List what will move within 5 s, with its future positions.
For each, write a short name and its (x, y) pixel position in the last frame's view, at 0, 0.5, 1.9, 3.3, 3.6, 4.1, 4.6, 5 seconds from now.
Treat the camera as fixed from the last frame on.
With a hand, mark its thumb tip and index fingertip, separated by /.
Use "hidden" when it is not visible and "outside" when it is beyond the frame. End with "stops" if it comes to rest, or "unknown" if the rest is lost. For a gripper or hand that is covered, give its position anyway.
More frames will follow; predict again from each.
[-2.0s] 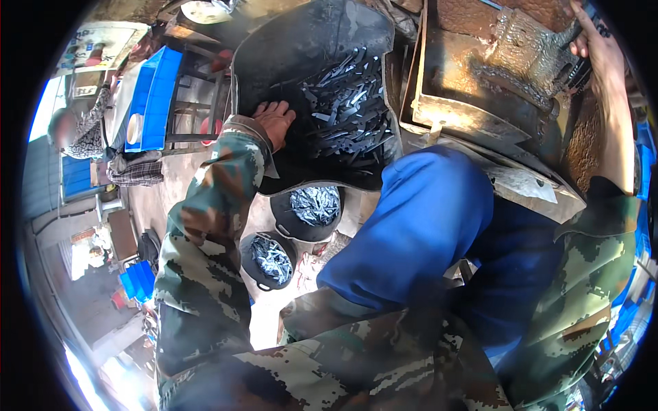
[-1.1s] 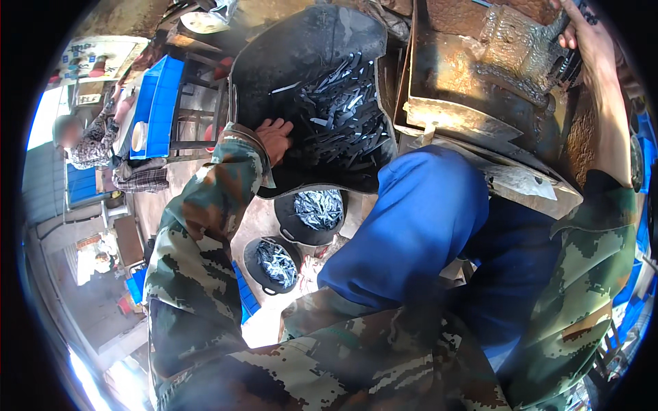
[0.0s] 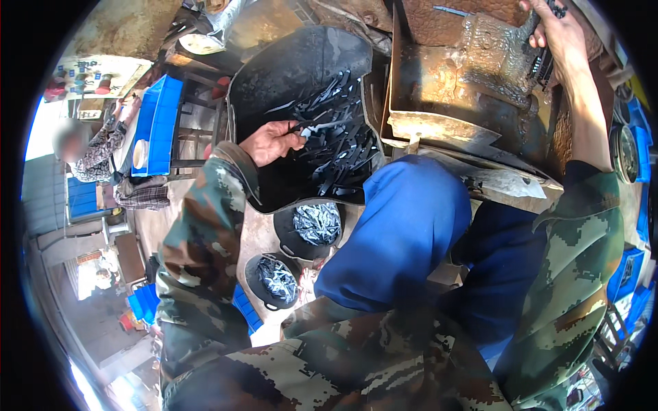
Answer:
dark metal scissor blade: (314, 125) (315, 114) (322, 104) (331, 115) (320, 112) (354, 77) (538, 142) (548, 121)
left hand: (301, 141)/(302, 146) (307, 124)/(308, 130) (331, 113)/(332, 113) (324, 118)/(332, 111) (309, 131)/(318, 127) (337, 97)/(359, 102) (507, 150)/(523, 153) (524, 140)/(534, 148)

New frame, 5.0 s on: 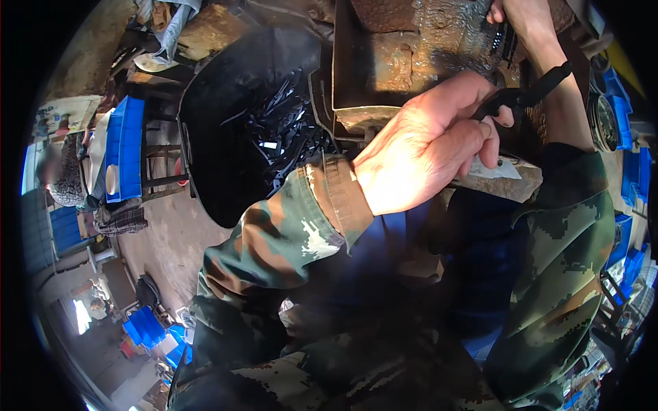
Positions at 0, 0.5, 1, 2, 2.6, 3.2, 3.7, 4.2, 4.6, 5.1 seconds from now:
bundle of dark metal blades: (505, 36) hidden hidden (513, 134) (542, 113) (549, 108) (549, 120) (541, 104) (542, 82) (578, 93)
rusty pivoting jig with lever handle: (463, 29) (459, 27) (440, 26) (457, 132) (484, 128) stops
dark metal scissor blade: (514, 98) hidden outside (450, 45) (476, 22) (426, 25) (444, 53) (434, 57) stops
dark metal scissor blade: hidden outside outside hidden (493, 36) (510, 56) (544, 75) (545, 79) hidden hidden
left hand: (485, 123)/(499, 130) (564, 15)/(558, 32) (519, 14)/(516, 6) (430, 57)/(423, 53) (472, 39)/(475, 53) (414, 27)/(420, 31) (426, 56)/(434, 55) (416, 60)/(430, 55) (466, 8)/(472, 22) outside/(554, 36)
right hand: outside outside outside (493, 149)/(486, 132) (537, 53)/(526, 54) (543, 46)/(534, 50) (581, 69)/(560, 60) (578, 68)/(564, 64) (584, 50)/(578, 51) (597, 60)/(586, 52)

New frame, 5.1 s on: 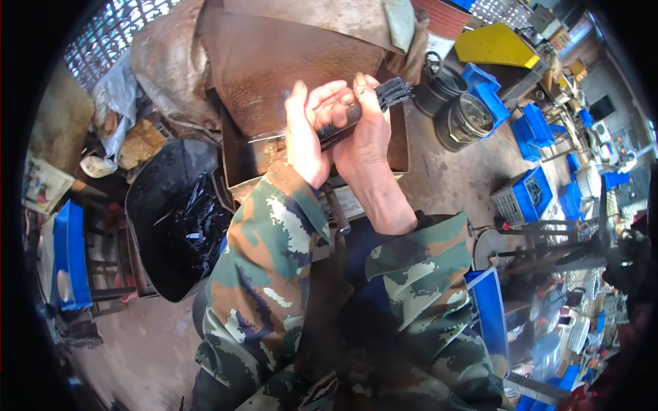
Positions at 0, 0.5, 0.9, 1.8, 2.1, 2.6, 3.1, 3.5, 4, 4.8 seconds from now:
bundle of dark metal blades: (362, 109) (359, 130) (393, 174) (523, 321) (506, 375) (476, 366) (482, 371) (492, 384) (453, 346) (427, 346)
left hand: (291, 85)/(339, 84) (353, 79)/(379, 78) (395, 90)/(415, 105) (386, 178)/(393, 174) (386, 189)/(395, 182) (370, 187)/(377, 180) (376, 187)/(382, 182) (380, 190)/(389, 184) (377, 191)/(387, 185) (383, 200)/(391, 192)
right hand: (361, 80)/(363, 78) (348, 162)/(351, 135) (376, 200)/(377, 190) (522, 337)/(518, 338) (505, 383)/(501, 389) (469, 370)/(471, 372) (476, 378)/(477, 380) (483, 390)/(478, 392) (445, 354)/(436, 358) (423, 348)/(419, 356)

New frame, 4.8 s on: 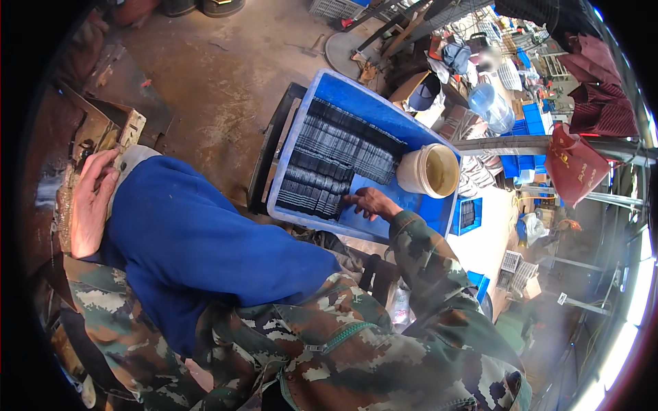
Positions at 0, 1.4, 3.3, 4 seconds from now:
bundle of dark metal blades: (344, 197) (346, 202) (352, 186) hidden
rusty pivoting jig with lever handle: (95, 149) (95, 149) (63, 184) (44, 187)
left hand: (112, 173)/(116, 153) (76, 261)/(79, 239) unknown
right hand: (346, 199)/(352, 207) (357, 202)/(352, 199) (386, 176)/(383, 176) unknown

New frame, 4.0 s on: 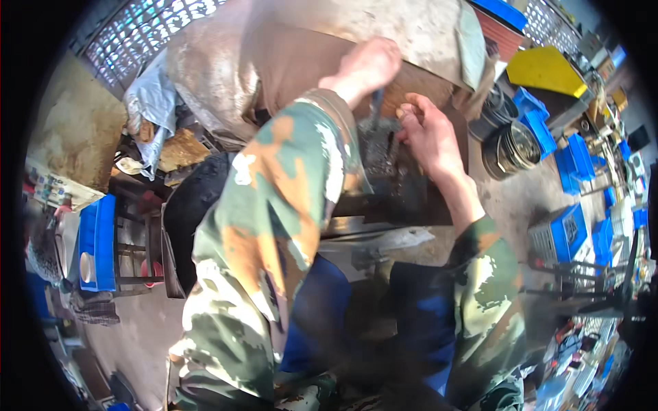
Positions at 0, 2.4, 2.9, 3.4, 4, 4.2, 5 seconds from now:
dark metal scissor blade: hidden hidden hidden hidden hidden (206, 226) (225, 215)
right hand: (404, 113)/(408, 102) (371, 96)/(379, 97) (374, 85)/(380, 93) (372, 90)/(380, 89) (380, 87)/(387, 86) (376, 89)/(385, 87) (373, 87)/(381, 89)

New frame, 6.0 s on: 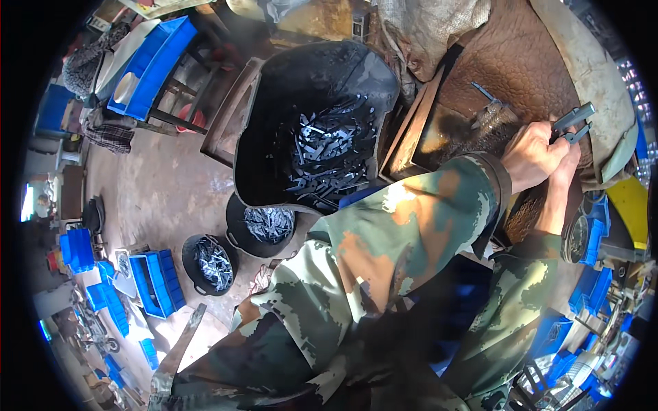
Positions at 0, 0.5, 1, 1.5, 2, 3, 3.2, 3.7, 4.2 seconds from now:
rusty pivoting jig with lever handle: (504, 134) (504, 177) (489, 215) (489, 215) (489, 215) (489, 215) (489, 215) (482, 214) (510, 164)
dark metal scissor blade: (487, 96) (497, 115) (506, 135) (514, 156) (524, 169) (535, 189) hidden hidden hidden
dark metal scissor blade: (576, 135) (548, 115) (504, 149) (524, 142) (508, 129) (489, 159) stops
dark metal scissor blade: (524, 118) (506, 131) (490, 142) (506, 131) (492, 111) (484, 130) (483, 124) (486, 111) (543, 134)
left hand: (562, 146)/(564, 145) (545, 129)/(533, 129) (493, 148)/(481, 139) (515, 151)/(508, 157) (496, 121)/(498, 131) (488, 144)/(483, 139) (482, 133)/(476, 128) (488, 123)/(479, 120) (536, 144)/(531, 126)
right hand: (558, 124)/(555, 124) (524, 193)/(524, 184) (503, 243)/(501, 221) (531, 182)/(529, 171) (546, 179)/(536, 173) (539, 198)/(534, 193) (508, 229)/(508, 218) (479, 255)/(473, 237) (550, 165)/(550, 160)

